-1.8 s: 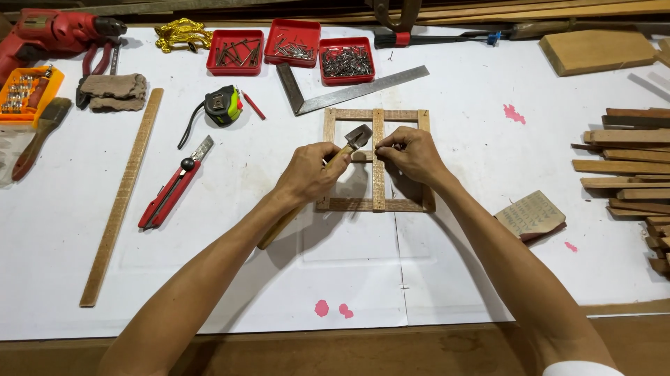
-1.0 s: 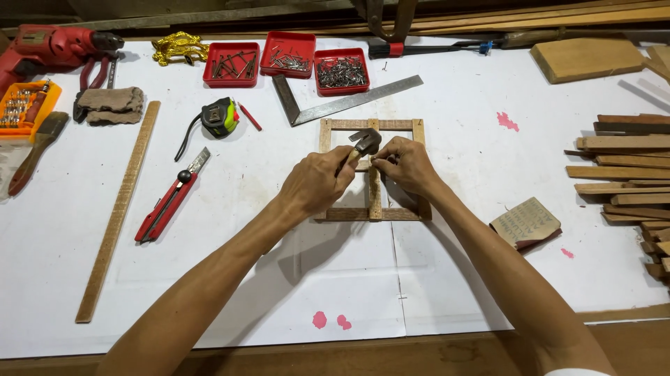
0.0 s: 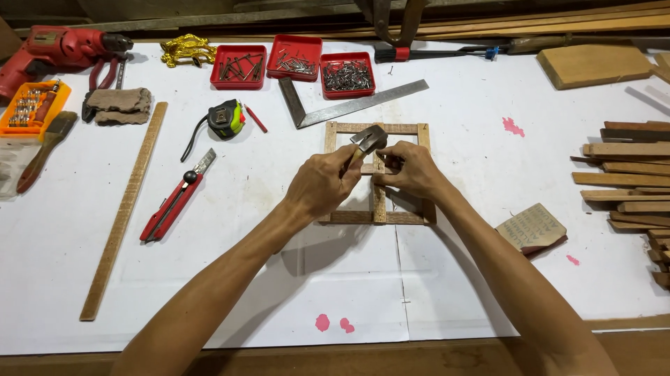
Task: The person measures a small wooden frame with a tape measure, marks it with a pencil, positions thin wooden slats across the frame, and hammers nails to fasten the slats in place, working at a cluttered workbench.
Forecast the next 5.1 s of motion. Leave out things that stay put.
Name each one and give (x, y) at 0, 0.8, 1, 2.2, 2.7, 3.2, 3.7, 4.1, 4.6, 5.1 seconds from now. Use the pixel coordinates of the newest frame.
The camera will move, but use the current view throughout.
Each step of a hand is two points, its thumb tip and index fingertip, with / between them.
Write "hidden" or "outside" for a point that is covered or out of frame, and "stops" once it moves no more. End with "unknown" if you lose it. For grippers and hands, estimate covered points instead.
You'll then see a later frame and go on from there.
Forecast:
claw hammer with wooden handle: (335, 178) (343, 187) (346, 183) (322, 206) (320, 199) stops
small metal nail: hidden hidden hidden hidden hidden hidden hidden hidden (121, 181) (280, 152)
left hand: (358, 163)/(356, 163) (364, 173)/(362, 173) (371, 170)/(366, 167) (348, 207)/(333, 203) (238, 221)/(229, 212) (113, 209)/(114, 209) (117, 199)/(118, 204) (120, 205)/(113, 208) (117, 186)/(128, 186) (276, 157)/(281, 158)
right hand: (377, 180)/(381, 155) (379, 179)/(384, 169) (376, 182)/(390, 171) (374, 168)/(375, 160) (235, 195)/(233, 188) (146, 192)/(146, 193) (140, 193)/(136, 193) (129, 195)/(132, 191) (124, 186)/(129, 181) (283, 151)/(284, 151)

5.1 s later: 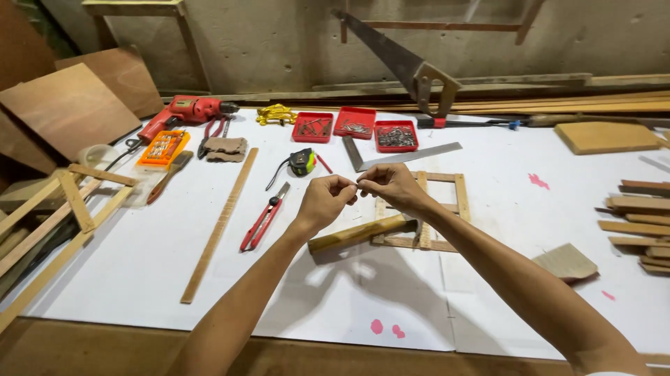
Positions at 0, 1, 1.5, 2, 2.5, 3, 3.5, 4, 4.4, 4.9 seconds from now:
claw hammer with wooden handle: (372, 229) (372, 229) (372, 229) (372, 229) (372, 229) (378, 228) (368, 221) (378, 189) (387, 178) (390, 178)
small metal nail: (357, 185) (439, 171) (427, 172) (427, 173) hidden hidden hidden hidden hidden hidden
left hand: (354, 188)/(356, 190) (436, 170)/(434, 170) (422, 174)/(425, 173) (422, 175)/(423, 174) (413, 181)/(410, 179) (396, 233)/(385, 224) (393, 220)/(384, 213) (402, 170)/(397, 171) (401, 171)/(408, 152) (402, 170)/(415, 155)
right hand: (360, 184)/(359, 184) (446, 174)/(444, 172) (431, 173)/(428, 171) (431, 174)/(429, 173) (428, 176)/(425, 170) (412, 230)/(405, 206) (414, 206)/(407, 196) (421, 186)/(426, 170) (422, 176)/(424, 174) (420, 178)/(423, 177)

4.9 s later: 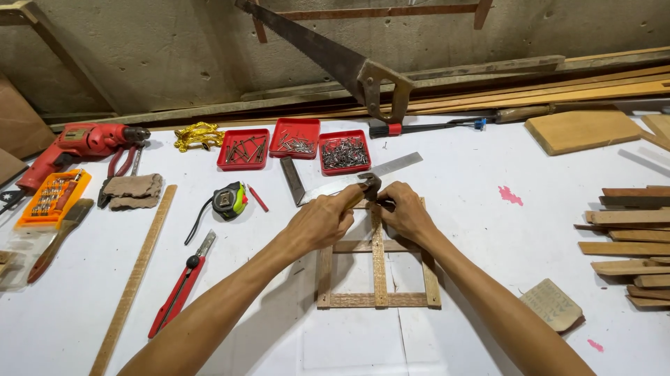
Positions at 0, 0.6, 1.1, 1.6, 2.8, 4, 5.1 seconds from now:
claw hammer with wooden handle: (337, 214) (334, 214) (332, 213) (325, 223) (249, 267) (260, 262) (260, 262)
left hand: (346, 213)/(361, 191) (346, 216)/(359, 189) (344, 214)/(354, 192) (335, 225)/(346, 193) (284, 270)/(274, 266) (283, 316)/(278, 316) (391, 315)/(391, 308)
right hand: (374, 209)/(378, 206) (370, 211)/(376, 204) (369, 217)/(377, 203) (371, 216)/(377, 199) (319, 270)/(317, 262) (291, 303)/(303, 300) (402, 298)/(399, 296)

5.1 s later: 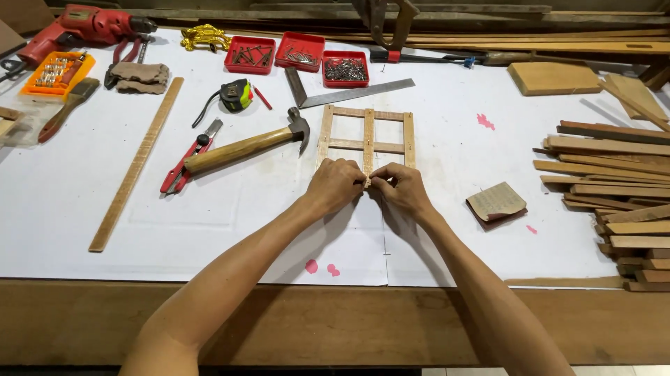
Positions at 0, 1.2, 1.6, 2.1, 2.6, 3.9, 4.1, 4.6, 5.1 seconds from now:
claw hammer with wooden handle: (254, 145) (254, 145) (254, 145) (251, 147) (254, 145) (287, 165) (307, 169) (314, 176) (315, 177)
left hand: (364, 189)/(364, 186) (373, 183)/(366, 181) (373, 185)/(368, 183) (301, 153)/(294, 139) (276, 132)/(267, 117) (326, 152)/(319, 153) (343, 159)/(338, 154) (348, 169)/(343, 165) (350, 172)/(345, 165)
right hand: (374, 179)/(372, 179) (374, 181)/(375, 182) (374, 187)/(375, 185) (338, 152)/(331, 135) (297, 149)/(281, 109) (362, 142)/(357, 125) (369, 155)/(359, 141) (369, 164)/(363, 156) (373, 167)/(362, 158)

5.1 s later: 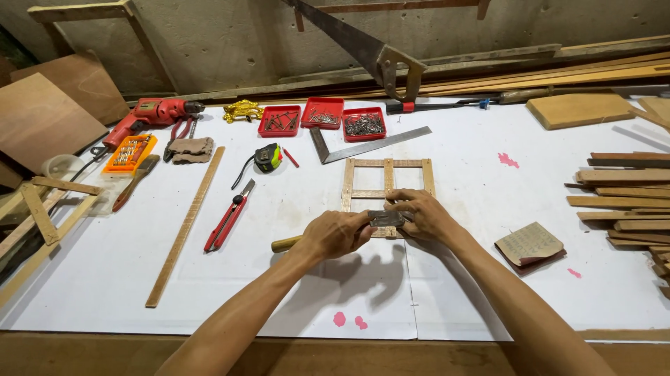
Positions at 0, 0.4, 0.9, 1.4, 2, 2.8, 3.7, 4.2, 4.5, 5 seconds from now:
claw hammer with wooden handle: (341, 232) (335, 237) (293, 226) (275, 230) (275, 224) stops
left hand: (372, 228)/(368, 221) (371, 233)/(361, 233) (327, 223)/(318, 214) (320, 210)/(314, 196) (362, 195)/(361, 193) (373, 243)/(362, 235) (376, 235)/(365, 229) (421, 247)/(407, 235) (425, 232)/(408, 227) (417, 246)/(408, 220)
right hand: (397, 220)/(386, 211) (395, 217)/(384, 210) (371, 210)/(375, 203) (376, 212)/(377, 202) (406, 198)/(409, 193) (402, 245)/(404, 234) (401, 242)/(405, 231) (439, 244)/(435, 223) (439, 240)/(435, 225) (434, 239)/(438, 223)

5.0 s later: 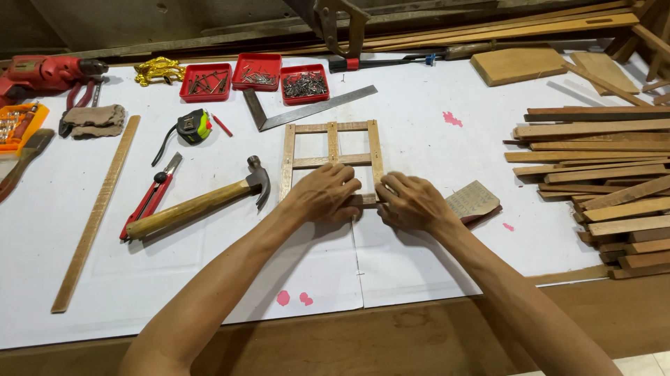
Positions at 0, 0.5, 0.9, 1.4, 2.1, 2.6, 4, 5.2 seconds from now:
small square wooden grid frame: (333, 161) (334, 161) (335, 160) (333, 165) (340, 161) (340, 174) (305, 158) hidden
left hand: (361, 213)/(351, 187) (330, 203)/(333, 182) (334, 196)/(334, 175) (326, 188)/(320, 178) (307, 170)/(274, 130) (308, 180)/(296, 161) (121, 159)/(114, 144) (101, 57)/(97, 46)
right hand: (379, 204)/(382, 187) (358, 199)/(344, 189) (358, 193)/(345, 180) (353, 185)/(351, 173) (364, 165)/(363, 155) (366, 173)/(365, 166) (148, 104)/(142, 82) (125, 51)/(125, 44)

